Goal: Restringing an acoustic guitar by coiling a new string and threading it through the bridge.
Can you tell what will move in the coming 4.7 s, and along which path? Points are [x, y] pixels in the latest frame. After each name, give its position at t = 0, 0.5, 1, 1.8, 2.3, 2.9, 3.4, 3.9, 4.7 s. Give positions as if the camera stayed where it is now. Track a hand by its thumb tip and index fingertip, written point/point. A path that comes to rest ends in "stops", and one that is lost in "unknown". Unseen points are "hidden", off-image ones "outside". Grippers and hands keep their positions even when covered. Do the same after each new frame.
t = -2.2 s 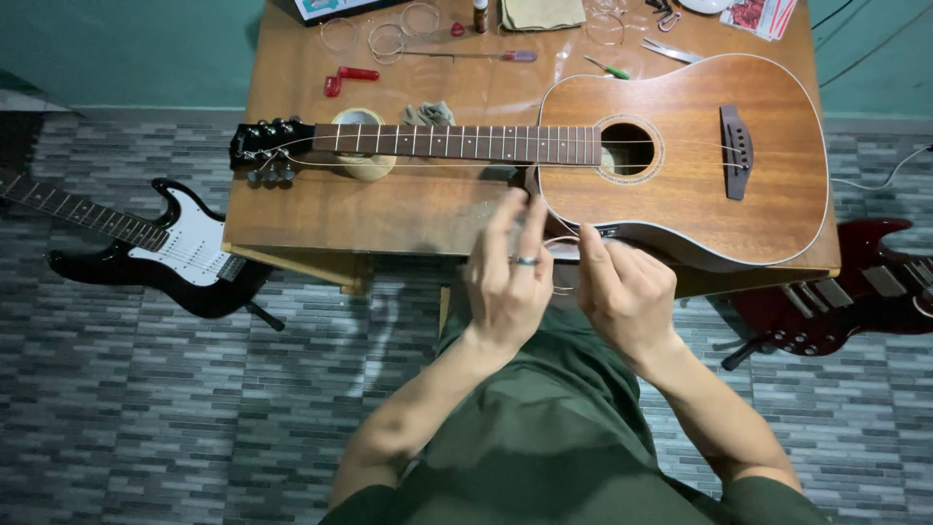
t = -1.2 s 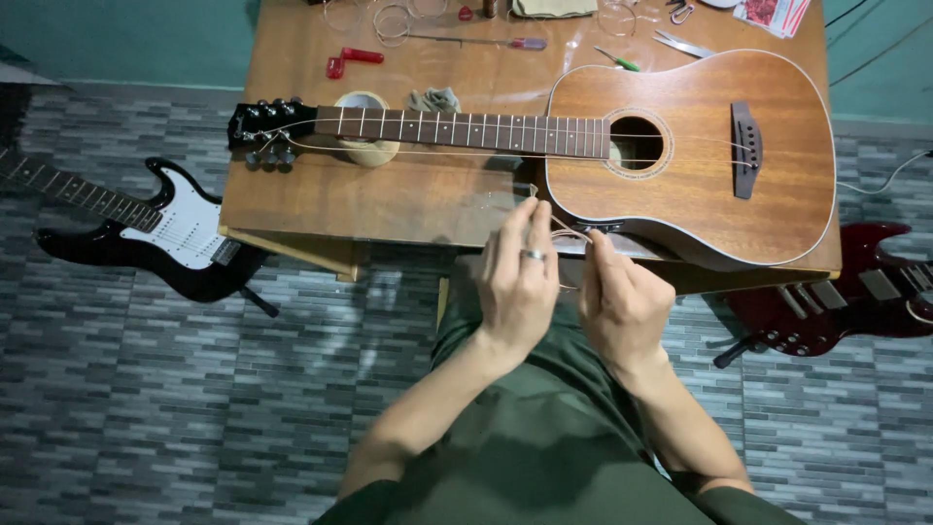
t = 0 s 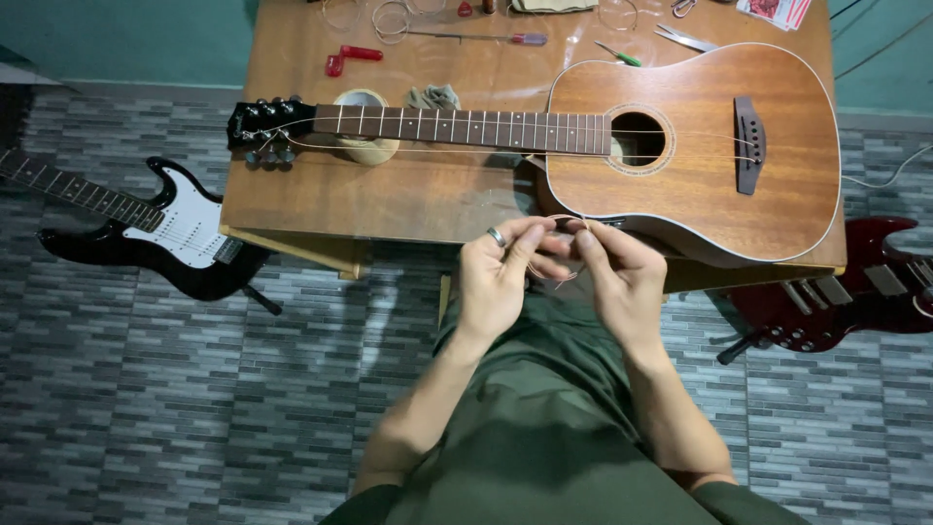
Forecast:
coiled bronze guitar string: [558, 248] [551, 270] [562, 269] [580, 266] [576, 268] [576, 263] [563, 263] [557, 256] [561, 266]
left hand: [538, 228]/[555, 226] [557, 244]/[530, 203] [568, 246]/[570, 238] [560, 233]/[573, 217] [596, 287]/[580, 200] [555, 237]/[570, 223] [544, 227]/[551, 231] [528, 228]/[551, 252] [543, 241]/[566, 249]
right hand: [578, 234]/[567, 223] [569, 246]/[558, 247] [584, 249]/[576, 232] [606, 252]/[602, 242] [606, 243]/[594, 239] [597, 250]/[592, 247] [598, 247]/[590, 248] [579, 250]/[577, 245] [589, 243]/[583, 226]

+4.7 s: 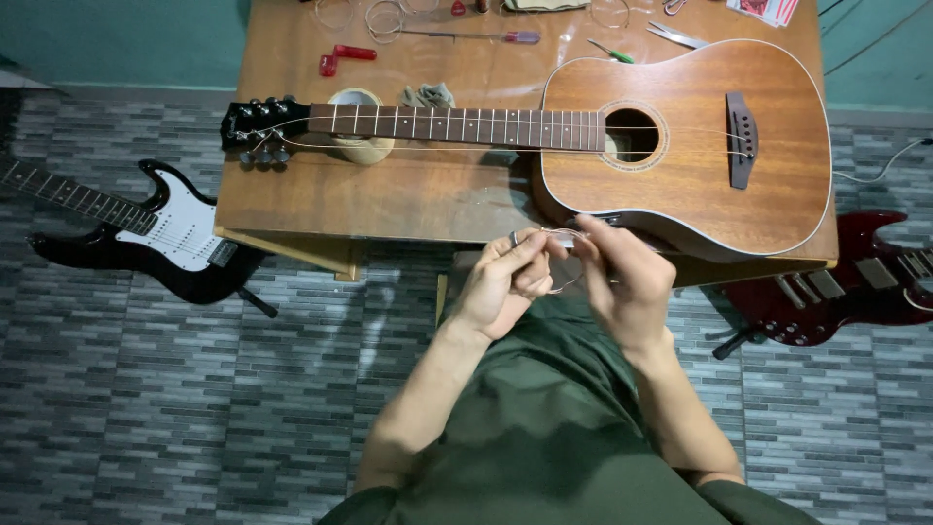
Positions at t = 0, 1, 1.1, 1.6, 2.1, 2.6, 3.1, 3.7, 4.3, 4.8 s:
left hand: [540, 236]/[564, 244] [537, 252]/[562, 268] [541, 251]/[562, 267] [538, 237]/[566, 250] [549, 242]/[549, 232] [534, 266]/[546, 259] [553, 300]/[564, 273] [526, 246]/[538, 245] [543, 256]/[540, 228] [536, 242]/[531, 217]
right hand: [586, 237]/[580, 220] [583, 253]/[579, 251] [585, 249]/[581, 245] [585, 239]/[570, 236] [586, 247]/[579, 238] [592, 246]/[588, 233] [592, 239]/[589, 231] [584, 239]/[574, 224] [593, 231]/[592, 216] [581, 235]/[577, 224]

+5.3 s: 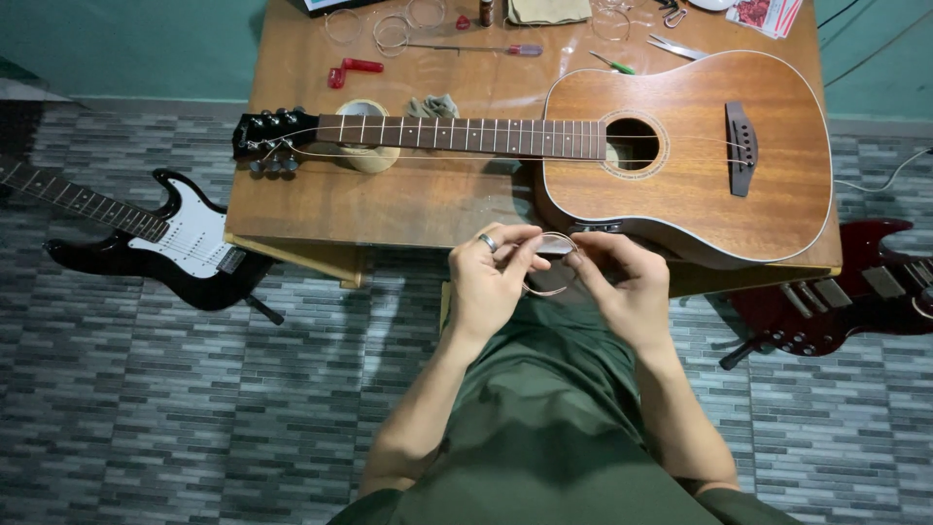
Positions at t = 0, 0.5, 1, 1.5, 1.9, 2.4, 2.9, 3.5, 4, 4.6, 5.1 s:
coiled bronze guitar string: [548, 264] [554, 275] [549, 267] [549, 235] [562, 250] [571, 272] [574, 251] [569, 282] [560, 268] [558, 264] [578, 261]
left hand: [536, 238]/[539, 232] [549, 253]/[561, 248] [539, 241]/[543, 234] [523, 220]/[525, 209] [537, 233]/[536, 220] [558, 235]/[561, 230] [572, 256]/[570, 228] [546, 233]/[556, 239] [554, 234]/[559, 226] [554, 248]/[556, 248] [570, 248]/[560, 248]
right hand: [571, 257]/[573, 236] [577, 256]/[565, 251] [578, 251]/[572, 243] [613, 377]/[622, 367] [573, 232]/[567, 203] [576, 229]/[566, 227] [598, 218]/[593, 207] [572, 244]/[565, 245] [575, 241]/[564, 239] [565, 253]/[556, 256] [586, 257]/[584, 264]

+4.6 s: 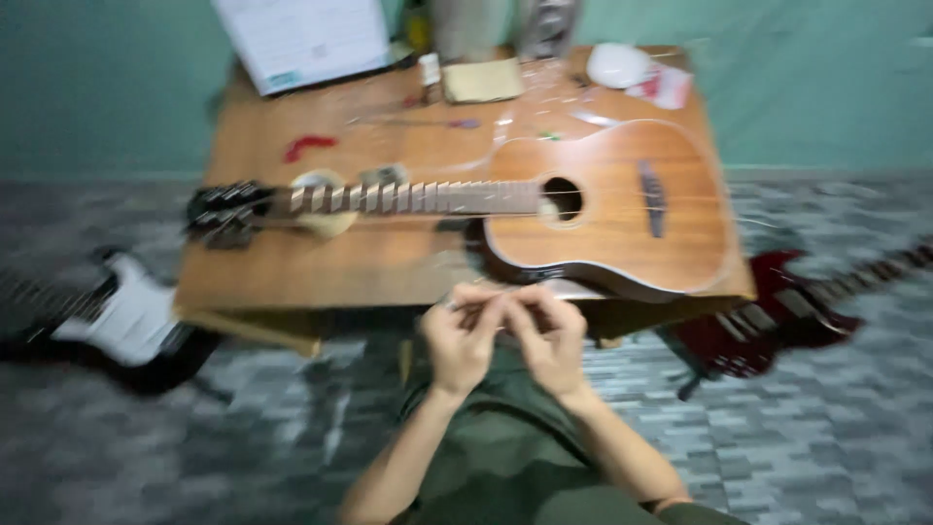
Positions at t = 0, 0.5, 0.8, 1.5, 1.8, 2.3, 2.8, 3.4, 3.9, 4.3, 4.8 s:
coiled bronze guitar string: [504, 312] [548, 306] [554, 302] [520, 341] [516, 342] [531, 338] [523, 353] [519, 336] [528, 329] [543, 325] [553, 324]
left hand: [500, 297]/[501, 298] [514, 296]/[505, 298] [527, 301]/[525, 281] [520, 329]/[525, 325] [516, 317]/[518, 304] [519, 306]/[523, 298] [505, 317]/[505, 310] [499, 308]/[499, 318] [505, 304]/[493, 326] [507, 318]/[511, 307] [517, 320]/[521, 316]
right hand: [510, 301]/[502, 304] [529, 304]/[528, 310] [533, 296]/[532, 304] [528, 319]/[521, 321] [527, 313]/[522, 305] [536, 291]/[529, 301] [515, 317]/[507, 319] [507, 310]/[506, 321] [507, 313]/[504, 322] [533, 308]/[532, 327] [541, 299]/[539, 316]

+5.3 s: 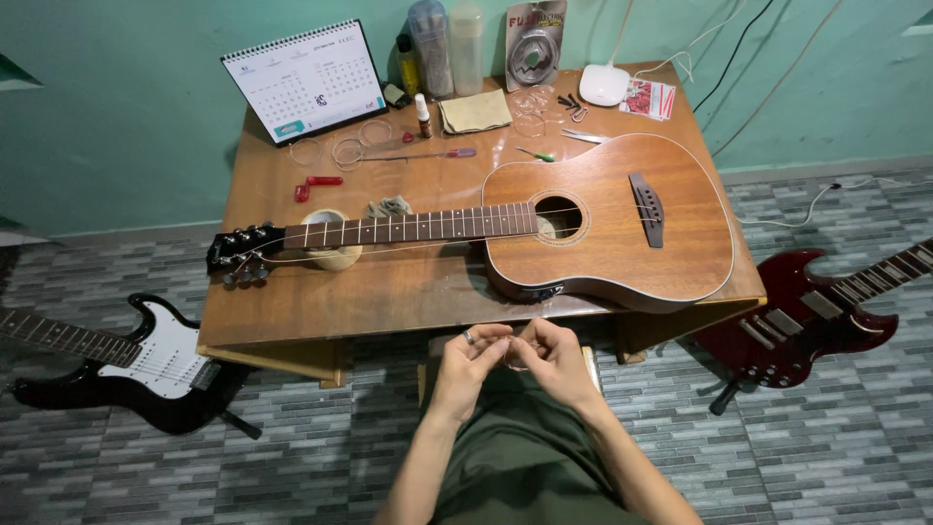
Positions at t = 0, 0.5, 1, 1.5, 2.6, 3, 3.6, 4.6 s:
coiled bronze guitar string: [518, 351] [505, 353] [504, 293] [531, 107] stops
long thin guitar string: [458, 219] [458, 219] [458, 219] [458, 219] [461, 211] [453, 217] [416, 214] [429, 226]
left hand: [506, 342]/[509, 328] [501, 333]/[499, 335] [491, 280]/[494, 281] [440, 222]/[444, 218] [560, 206]/[556, 178] [397, 279]/[395, 275] [219, 263]/[214, 252] [214, 260]/[215, 262]
right hand: [509, 342]/[513, 353] [509, 333]/[517, 346] [502, 278]/[496, 285] [553, 111]/[550, 113] [665, 201]/[663, 193] [650, 198]/[648, 197] [341, 229]/[336, 225] [227, 241]/[224, 238]

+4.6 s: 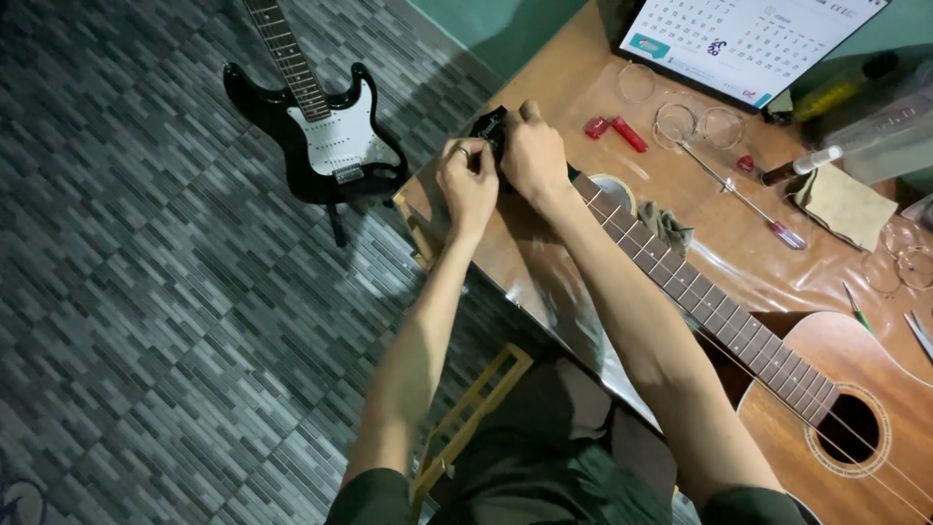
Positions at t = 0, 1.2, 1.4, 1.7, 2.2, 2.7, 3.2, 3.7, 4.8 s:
long thin guitar string: [700, 302] [721, 286] [721, 290] [744, 316] outside outside outside outside outside
left hand: [487, 147]/[488, 150] [505, 114]/[510, 106] [514, 116]/[512, 111] [591, 173]/[582, 155] [864, 482]/[885, 488] outside outside outside outside
right hand: [513, 138]/[511, 130] [519, 112]/[520, 114] [530, 108]/[533, 103] [613, 162]/[606, 155] [912, 466]/[901, 485] outside outside outside outside

